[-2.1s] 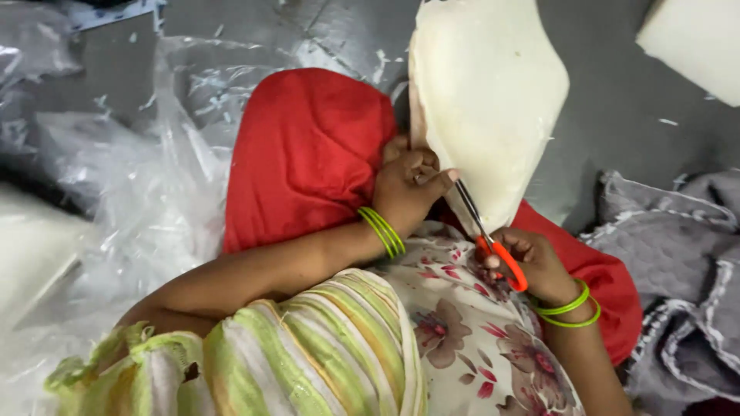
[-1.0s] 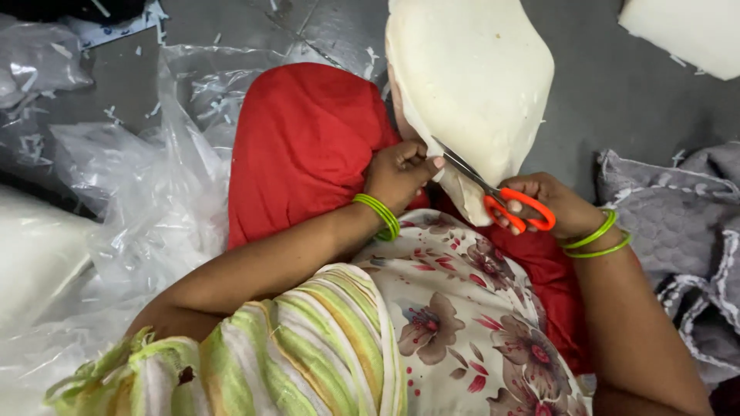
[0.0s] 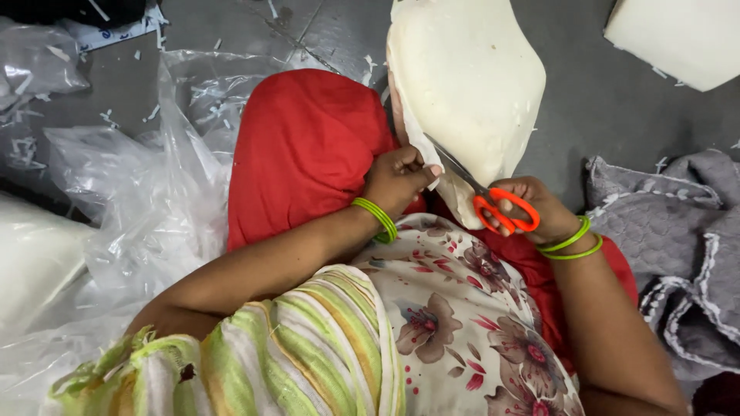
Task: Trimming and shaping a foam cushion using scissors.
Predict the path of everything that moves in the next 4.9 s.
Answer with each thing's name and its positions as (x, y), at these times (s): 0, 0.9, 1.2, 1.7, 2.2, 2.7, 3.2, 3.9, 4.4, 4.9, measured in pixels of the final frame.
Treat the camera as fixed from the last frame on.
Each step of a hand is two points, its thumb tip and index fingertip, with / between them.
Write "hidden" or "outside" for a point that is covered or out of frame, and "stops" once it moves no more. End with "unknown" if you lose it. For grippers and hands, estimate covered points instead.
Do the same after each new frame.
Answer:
orange-handled scissors: (480, 191) (474, 181) (466, 175) (462, 174) (452, 161) (446, 156) (441, 148) (435, 152) (419, 130) (415, 129)
cream contoured foam cushion: (465, 98) (458, 93) (456, 88) (454, 85) (451, 84) (454, 78) (456, 80) (453, 79) stops
long white foam strip: (421, 143) (426, 144) (422, 146) (422, 143) (424, 148) (415, 146) (416, 151) (412, 147) (405, 148) (402, 140)
left hand: (438, 170)/(424, 179) (435, 172)/(430, 176) (432, 174)/(422, 181) (433, 177)/(431, 178) (431, 188)/(424, 192) (420, 194)/(413, 199) (421, 196)/(412, 202) (419, 198)/(414, 202) (406, 205)/(398, 213) (403, 206)/(403, 210)
right hand: (500, 203)/(494, 219) (490, 191)/(481, 204) (496, 180)/(476, 206) (485, 183)/(472, 199) (477, 170)/(456, 184) (472, 160)/(443, 185) (476, 158)/(441, 176) (453, 161)/(435, 172) (450, 139)/(420, 145) (444, 142)/(412, 151)

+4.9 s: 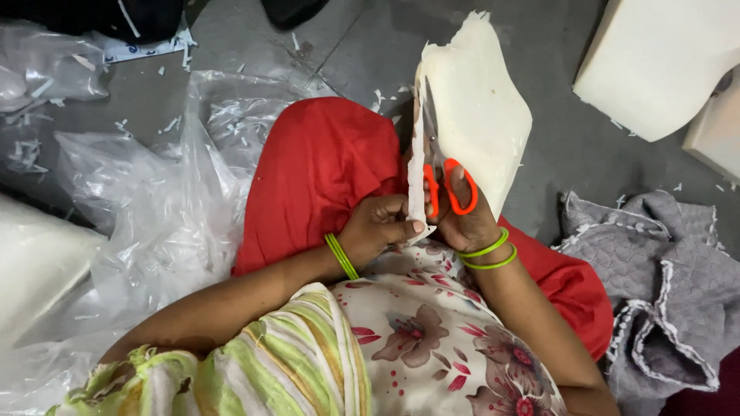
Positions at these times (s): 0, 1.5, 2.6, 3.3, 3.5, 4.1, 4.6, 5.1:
orange-handled scissors: (437, 156) (486, 231) (454, 226) (456, 226) (468, 225) (549, 285) (526, 272) (502, 259)
cream contoured foam cushion: (474, 116) (491, 125) (484, 130) (486, 131) (486, 133) (514, 171) (523, 155) (519, 140)
long white foam strip: (415, 168) (271, 15) stops
left hand: (420, 224)/(417, 229) (451, 129)/(431, 110) (427, 113)/(420, 95) (437, 116)/(430, 105) (435, 91)/(426, 83) (470, 192)/(456, 153) (488, 159)/(490, 133) (491, 173)/(481, 125)
right hand: (463, 170)/(430, 176) (507, 259)/(472, 256) (454, 250)/(446, 246) (456, 246)/(450, 246) (463, 243)/(460, 242) (559, 306)/(561, 293) (535, 296)/(543, 279) (503, 290)/(497, 278)

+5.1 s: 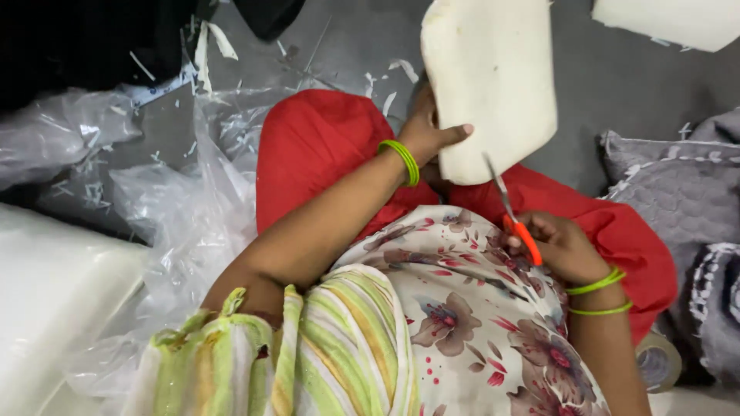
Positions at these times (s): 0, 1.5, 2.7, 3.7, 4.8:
orange-handled scissors: (510, 211) (473, 187) (470, 157) (470, 167) (479, 153)
left hand: (470, 125)/(447, 79) (458, 155)/(454, 162) (454, 154)/(452, 158) (450, 105)/(434, 115) (433, 120)/(429, 127)
right hand: (517, 244)/(510, 233) (491, 203)/(462, 211) (490, 167)/(465, 176) (492, 180)/(466, 191) (502, 162)/(481, 182)

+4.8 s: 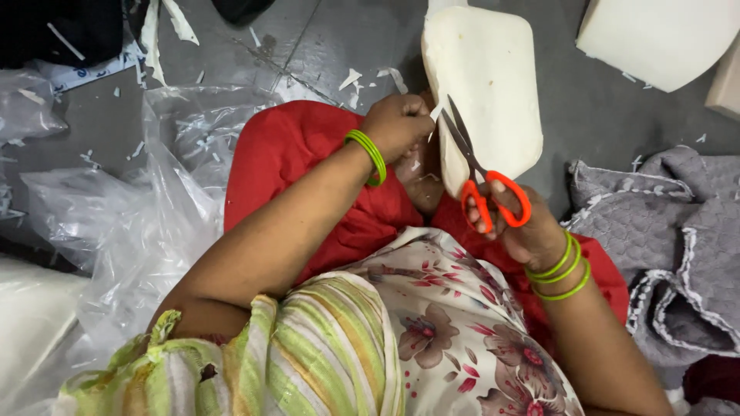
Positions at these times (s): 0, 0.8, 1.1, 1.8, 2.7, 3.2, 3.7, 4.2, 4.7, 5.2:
orange-handled scissors: (474, 165) (464, 163) (458, 168) (459, 160) (466, 150) (463, 150) (441, 127) (440, 126) (428, 90) (428, 100)
ragged white foam strip: (438, 109) (430, 113) (424, 122) (425, 106) (420, 104) (420, 97) (412, 100) (407, 84) (412, 62) (397, 44)
left hand: (430, 123)/(425, 130) (424, 125)/(415, 125) (446, 90)/(409, 108) (424, 104)/(419, 114) (414, 110)/(409, 118) (413, 107)/(412, 115) (405, 110)/(407, 116) (401, 101)/(402, 110) (405, 83)/(404, 99) (391, 65)/(395, 78)
right hand: (497, 179)/(471, 195) (478, 174)/(466, 185) (465, 185)/(454, 192) (478, 172)/(454, 189) (490, 164)/(465, 186) (485, 163)/(465, 186) (463, 136)/(438, 163) (464, 140)/(440, 163) (455, 101)/(420, 127) (452, 110)/(424, 135)

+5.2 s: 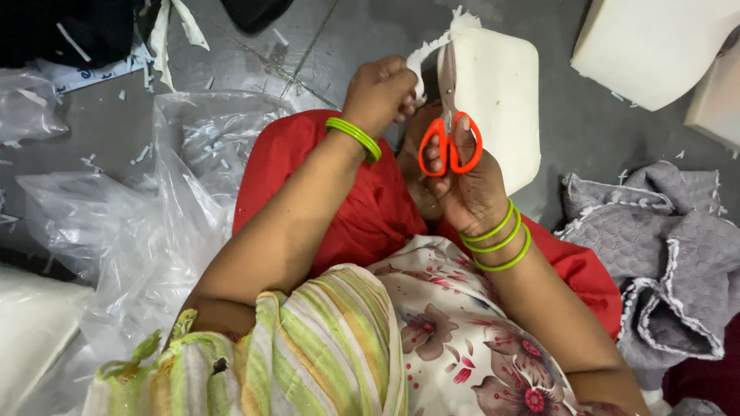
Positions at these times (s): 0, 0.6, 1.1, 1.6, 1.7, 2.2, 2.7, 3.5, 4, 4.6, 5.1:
orange-handled scissors: (449, 109) (519, 182) (494, 203) (490, 187) (489, 188) (526, 230) (461, 255) (461, 247) (497, 240) (501, 210) (484, 191)
cream contoured foam cushion: (494, 106) (498, 120) (505, 127) (510, 128) (510, 128) (519, 128) (523, 126) (541, 105) (546, 109) (532, 113) (527, 107)
frayed white foam trimming: hidden hidden hidden hidden hidden hidden hidden hidden (456, 116) (460, 134) (461, 134)
left hand: (412, 75)/(414, 87) (447, 100)/(440, 106) (459, 133)/(447, 131) (459, 137)/(452, 137) (460, 136)/(453, 139) (383, 50)/(399, 56) (468, 43)/(465, 66) (505, 144)/(492, 141) (458, 136)/(454, 138) (470, 151)/(461, 158) (469, 153)/(466, 159)
right hand: (472, 119)/(441, 142) (552, 204)/(508, 213) (520, 217)/(492, 236) (510, 200)/(486, 215) (507, 200)/(487, 214) (553, 252)/(516, 256) (472, 280)/(465, 277) (463, 266)/(464, 267) (506, 261)/(491, 260) (525, 228)/(496, 234) (505, 209)/(478, 213)

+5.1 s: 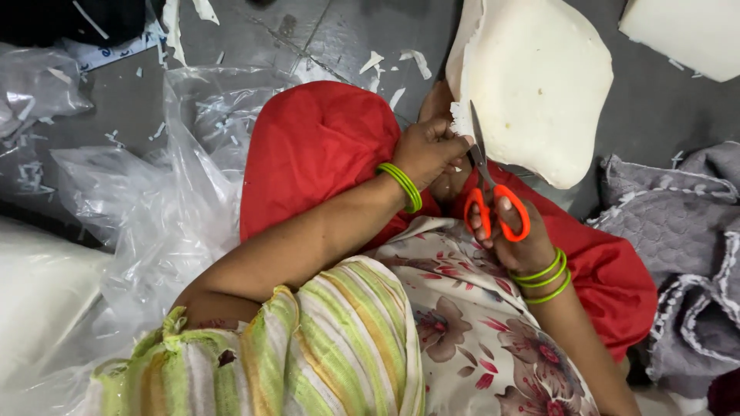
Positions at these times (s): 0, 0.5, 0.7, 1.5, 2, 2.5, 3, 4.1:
orange-handled scissors: (486, 179) (479, 176) (475, 158) (456, 136) (450, 134) (442, 109) (446, 125) (521, 225)
cream contoured foam cushion: (532, 87) (521, 82) (514, 78) (498, 67) (485, 62) (479, 69) (478, 71) (500, 94)
frayed white foam trimming: (461, 118) (454, 121) (451, 120) (447, 113) (437, 109) (435, 113) (392, 65) hidden
left hand: (470, 139)/(467, 144) (459, 144)/(451, 148) (459, 141)/(447, 148) (447, 136)/(442, 143) (440, 133)/(435, 143) (437, 137)/(435, 152) (403, 110)/(406, 90) (481, 133)/(456, 97)
right hand: (508, 198)/(479, 202) (498, 195)/(471, 205) (502, 172)/(463, 188) (487, 150)/(446, 170) (474, 144)/(445, 163) (465, 114)/(439, 130) (467, 132)/(440, 151) (511, 248)/(494, 235)

